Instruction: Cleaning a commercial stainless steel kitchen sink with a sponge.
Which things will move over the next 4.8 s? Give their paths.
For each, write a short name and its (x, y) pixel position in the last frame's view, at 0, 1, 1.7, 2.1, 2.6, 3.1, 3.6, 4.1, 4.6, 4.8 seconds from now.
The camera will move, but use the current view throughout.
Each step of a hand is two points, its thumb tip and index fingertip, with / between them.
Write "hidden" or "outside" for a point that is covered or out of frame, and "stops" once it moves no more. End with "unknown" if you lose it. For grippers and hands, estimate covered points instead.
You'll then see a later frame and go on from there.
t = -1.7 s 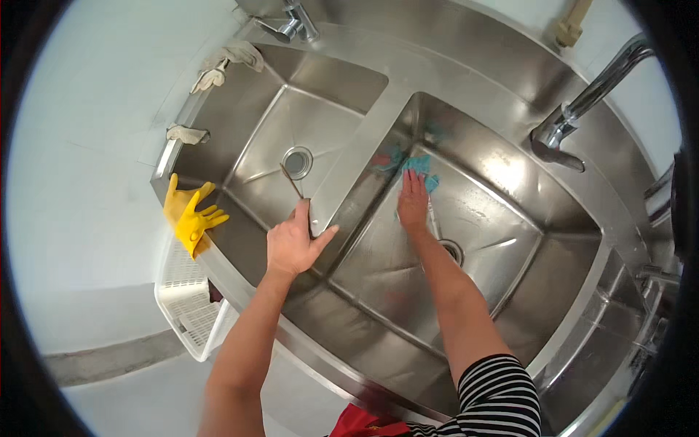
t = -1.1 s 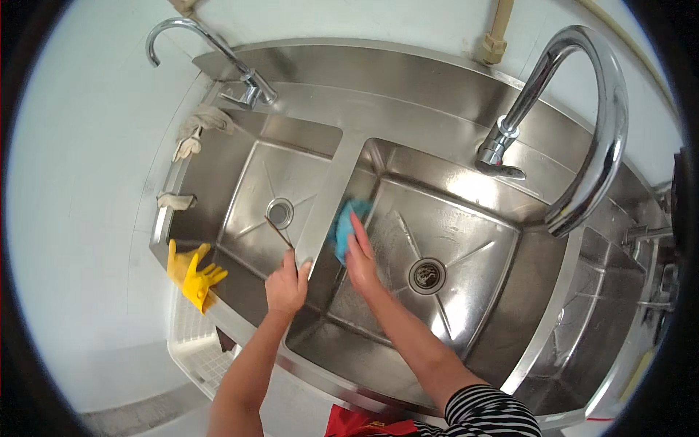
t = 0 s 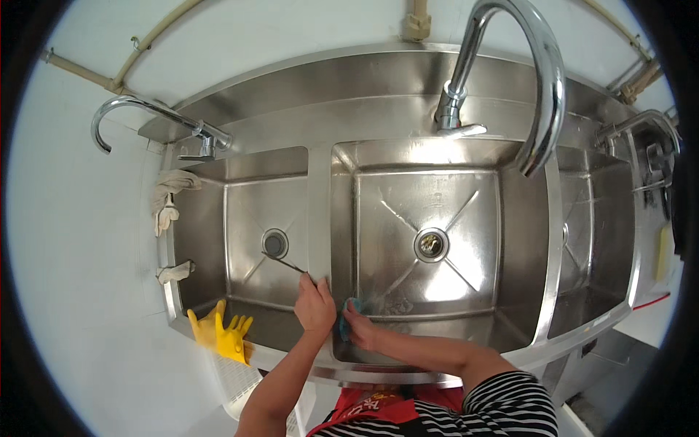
blue cleaning cloth: (347, 318) (465, 313) (450, 335) (372, 333) (504, 272) (502, 267) (532, 161) (507, 317) (511, 319) (484, 292)
left hand: (322, 282)/(307, 278) (322, 273)/(309, 273) (322, 272)/(311, 272) (324, 271)/(314, 275) stops
right hand: (343, 306)/(347, 300) (457, 322)/(462, 321) (463, 350)/(454, 343) (381, 351)/(374, 342) (518, 275)/(519, 271) (499, 293)/(500, 288) (540, 187)/(539, 180) (504, 320)/(506, 319) (506, 316)/(507, 314) (482, 278)/(483, 277)

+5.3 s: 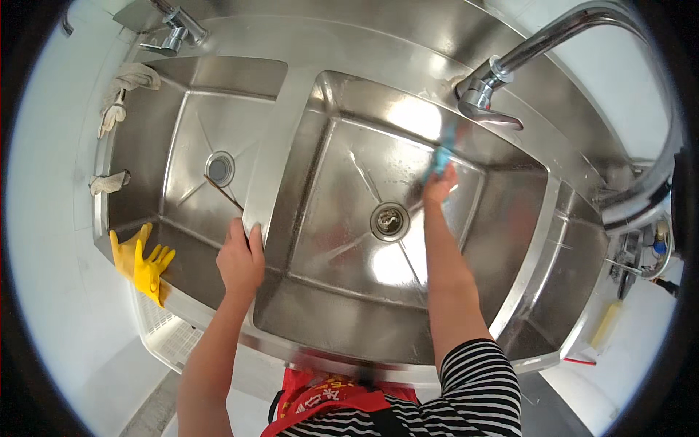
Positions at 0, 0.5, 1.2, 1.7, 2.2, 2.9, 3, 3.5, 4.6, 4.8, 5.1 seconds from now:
blue cleaning cloth: (442, 162) (345, 255) (327, 214) (431, 143) (365, 158) (429, 236) (429, 236) (429, 236) (429, 236) (403, 201) (366, 199)
chrome faucet lever handle: (490, 116) (490, 116) (490, 116) (490, 116) (490, 116) (465, 103) (458, 102) stops
right hand: (435, 170)/(450, 161) (349, 269)/(336, 267) (332, 221)/(322, 214) (444, 162)/(441, 157) (369, 189)/(360, 181) (485, 127)/(475, 111) (470, 139)/(468, 122) (455, 152)/(445, 148) (385, 166)/(379, 172) (405, 166)/(416, 158) (341, 227)/(338, 206)

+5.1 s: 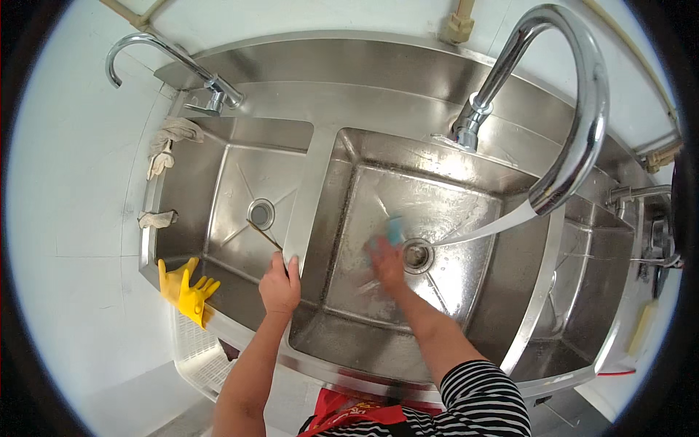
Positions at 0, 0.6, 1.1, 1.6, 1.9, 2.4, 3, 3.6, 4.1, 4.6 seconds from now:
blue cleaning cloth: (390, 234) (331, 176) (332, 215) (343, 259) (356, 270) hidden hidden hidden hidden (302, 210)
bright yellow rubber glove: (194, 298) (194, 298) (194, 298) (194, 298) (194, 298) (239, 298) (245, 310) stops
pale yellow rubber glove: (171, 281) (171, 281) (171, 281) (171, 281) (171, 281) (185, 301) (166, 324) (160, 287) (187, 287) (183, 290)
left hand: (294, 260)/(282, 259) (293, 262)/(281, 263) (293, 261)/(280, 260) (306, 257)/(294, 258) (285, 267)/(277, 256) (216, 310)/(195, 290) (177, 336)/(171, 334) (163, 291)/(156, 293) (174, 270)/(167, 270) (177, 281)/(170, 279)
right hand: (375, 264)/(371, 245) (330, 191)/(338, 181) (357, 204)/(340, 205) (382, 227)/(378, 225) (411, 236)/(402, 236) (386, 239)/(377, 237) unknown

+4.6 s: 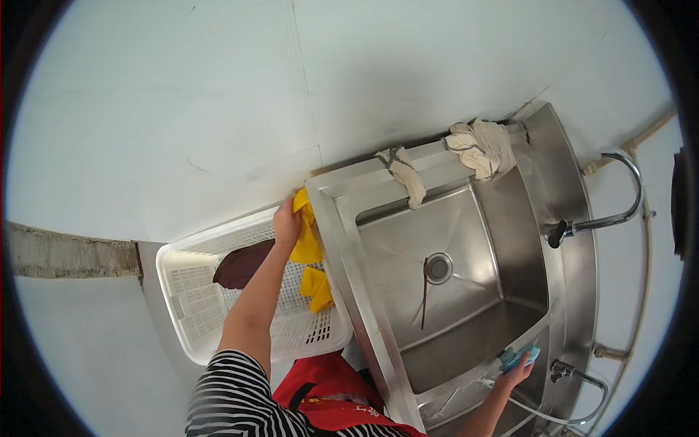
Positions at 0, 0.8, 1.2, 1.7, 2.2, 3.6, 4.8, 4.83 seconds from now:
blue cleaning cloth: (524, 357) (516, 351) (513, 352) (508, 352) (498, 352) (561, 334) hidden hidden
pale yellow rubber glove: (305, 229) (275, 278) (282, 300) hidden hidden hidden hidden hidden
off-white cotton work glove: (405, 176) (405, 176) (405, 176) (413, 184) (448, 163) (525, 349) (555, 432) (561, 433)
off-white cotton work glove: (469, 151) (469, 151) (469, 151) (469, 151) (474, 166) (524, 407) outside outside
left hand: (303, 209)/(296, 196) (278, 275)/(274, 266) (276, 291)/(267, 283) (404, 177)/(413, 166) (459, 160)/(462, 150) (539, 347)/(545, 337) (588, 420)/(585, 420) (591, 423)/(588, 423)
right hand: (528, 354)/(532, 350) (518, 346)/(520, 342) (517, 345)/(519, 342) (512, 346)/(513, 342) (504, 348)/(507, 345) (560, 341)/(562, 332) (489, 423)/(488, 420) (488, 423)/(486, 420)

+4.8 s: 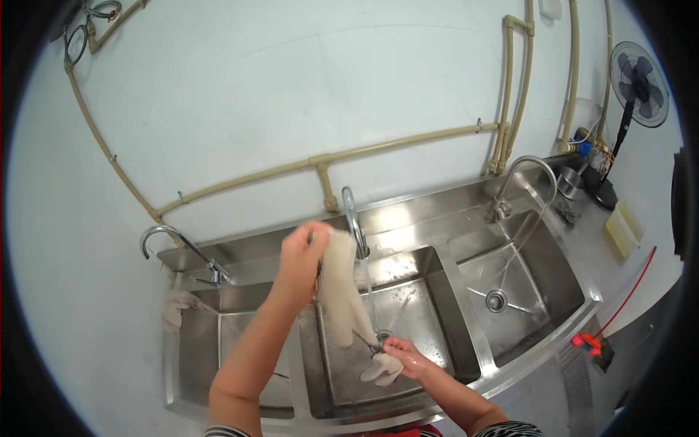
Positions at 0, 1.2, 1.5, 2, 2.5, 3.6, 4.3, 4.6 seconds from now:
blue cleaning cloth: hidden (301, 264) (301, 264) (301, 264) (301, 264) (257, 301) (214, 333) (231, 390)
off-white cotton work glove: (340, 286) (340, 192) (353, 187) (353, 212) stops
off-white cotton work glove: (382, 368) (398, 381) (398, 382) (398, 364) (438, 216) (418, 240) stops
left hand: (326, 235)/(333, 237) (339, 179)/(338, 180) (339, 185)/(332, 181) (289, 298)/(286, 294) (271, 341)/(273, 338) (198, 408)/(191, 406) (189, 384)/(174, 369) (182, 378)/(167, 369)
right hand: (384, 346)/(382, 347) (391, 371)/(387, 363) (392, 372)/(387, 365) (404, 345)/(400, 342) (449, 223)/(452, 218) (276, 295)/(277, 287) (231, 343)/(232, 334) (259, 401)/(254, 394)

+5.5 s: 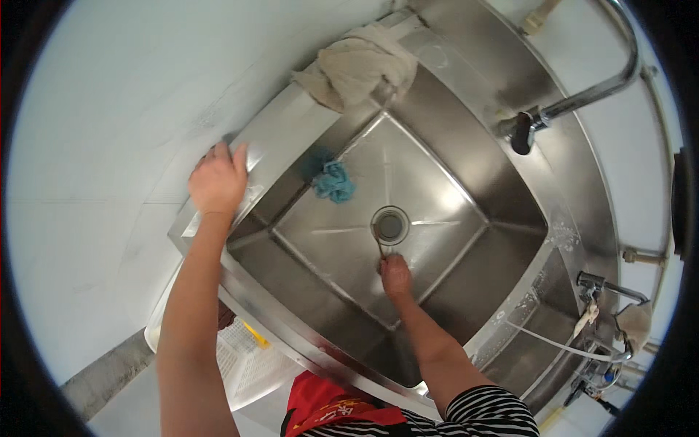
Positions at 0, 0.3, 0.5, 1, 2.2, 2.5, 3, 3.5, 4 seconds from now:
blue cleaning cloth: (333, 182) (333, 182) (333, 182) (333, 182) (328, 205) (422, 179) (396, 129) (292, 247) (363, 135)
thin brown stick: (380, 249) (487, 196) (533, 156) stops
round metal drain strainer: (390, 225) (390, 225) (390, 225) (382, 227) (403, 252) stops
left hand: (240, 146)/(223, 158) (227, 151)/(211, 161) (229, 148)/(214, 159) (228, 150)/(213, 161) (227, 152)/(213, 165) (224, 152)/(209, 165) (227, 155)/(213, 166) (224, 155)/(211, 166) (242, 150)/(227, 160)
right hand: (381, 259)/(388, 260) (467, 220)/(476, 212) (535, 182)/(539, 170) (377, 238)/(383, 216) (332, 223)/(325, 209) (419, 196)/(429, 181) (393, 141)/(393, 133) (299, 258)/(294, 252) (343, 147)/(356, 144)

